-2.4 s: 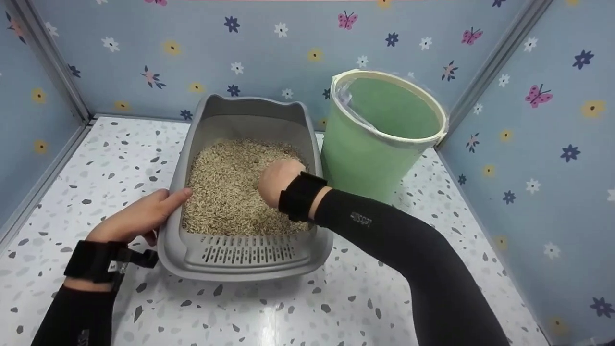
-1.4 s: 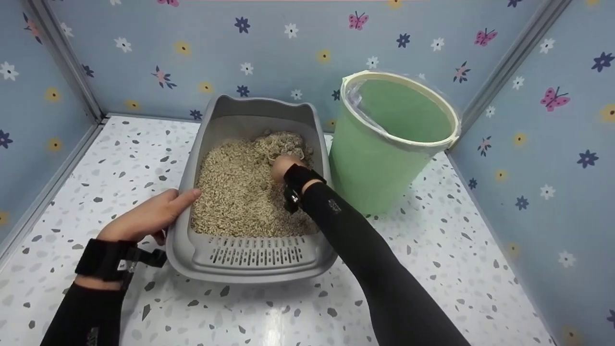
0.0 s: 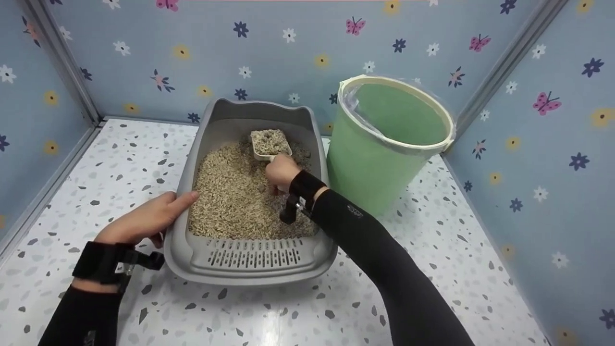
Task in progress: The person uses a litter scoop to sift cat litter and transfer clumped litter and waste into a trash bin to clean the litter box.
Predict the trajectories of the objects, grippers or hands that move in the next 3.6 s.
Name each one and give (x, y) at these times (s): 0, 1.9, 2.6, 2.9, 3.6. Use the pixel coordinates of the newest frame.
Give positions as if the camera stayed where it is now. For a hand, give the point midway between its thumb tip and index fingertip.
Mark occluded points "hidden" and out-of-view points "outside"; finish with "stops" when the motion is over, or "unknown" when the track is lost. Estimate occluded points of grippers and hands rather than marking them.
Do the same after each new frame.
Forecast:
white slotted litter scoop: (271, 147) hidden (273, 151) (266, 159) hidden

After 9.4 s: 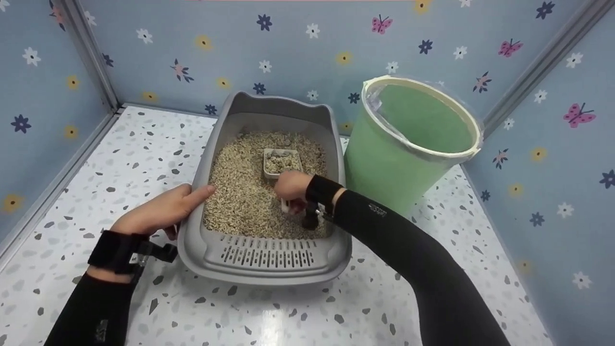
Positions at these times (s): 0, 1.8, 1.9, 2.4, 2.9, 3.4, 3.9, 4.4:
white slotted litter scoop: hidden (286, 138) (286, 137) (282, 148) (278, 145) (278, 156) (278, 161) (281, 163)
gray litter clumps: hidden (286, 134) (286, 134) (279, 146) (275, 145) (274, 157) (275, 161) (278, 164)

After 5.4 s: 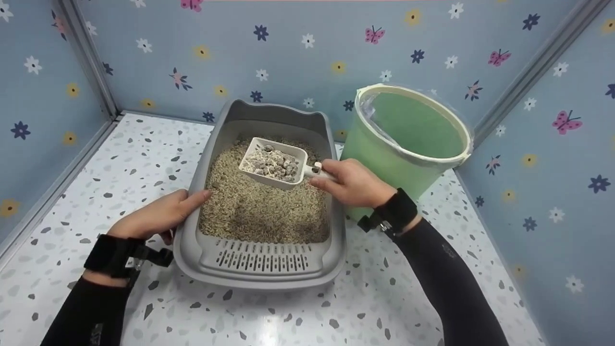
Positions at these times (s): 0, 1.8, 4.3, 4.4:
white slotted litter scoop: (278, 164) (295, 176) hidden hidden
gray litter clumps: (275, 164) (293, 177) hidden hidden
right hand: (313, 179) (325, 189) unknown

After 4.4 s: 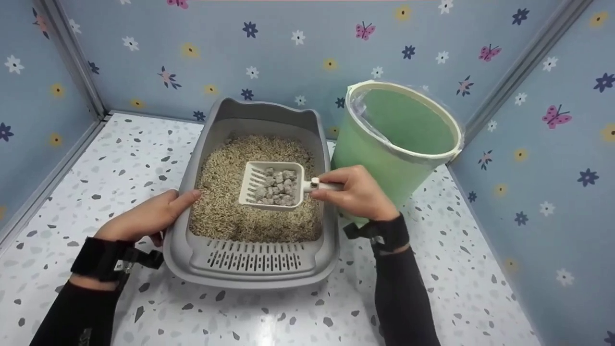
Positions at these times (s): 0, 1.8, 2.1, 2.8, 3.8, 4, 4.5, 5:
white slotted litter scoop: hidden (287, 188) (275, 185) hidden (284, 181) (285, 175) (341, 114) (392, 97)
gray litter clumps: hidden (286, 189) (274, 187) hidden (283, 182) (285, 177) (341, 115) (390, 96)

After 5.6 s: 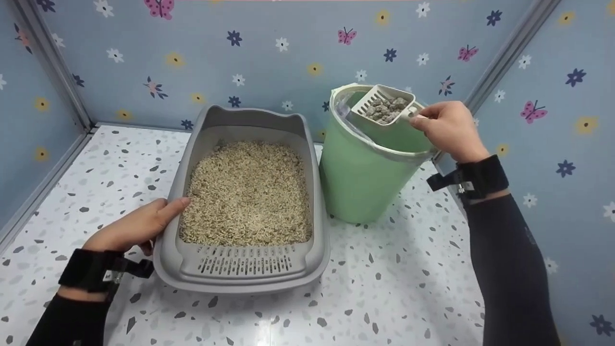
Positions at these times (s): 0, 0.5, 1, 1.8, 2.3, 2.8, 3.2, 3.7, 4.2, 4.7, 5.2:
white slotted litter scoop: (387, 106) (387, 108) (386, 112) (383, 104) (372, 79) (274, 124) (246, 140) (232, 140) (227, 156) (233, 177) (238, 158)
right hand: (403, 119) (402, 119) (404, 119) (408, 117) (397, 97) (302, 136) (271, 149) (238, 145) (230, 167) (251, 190) (253, 169)

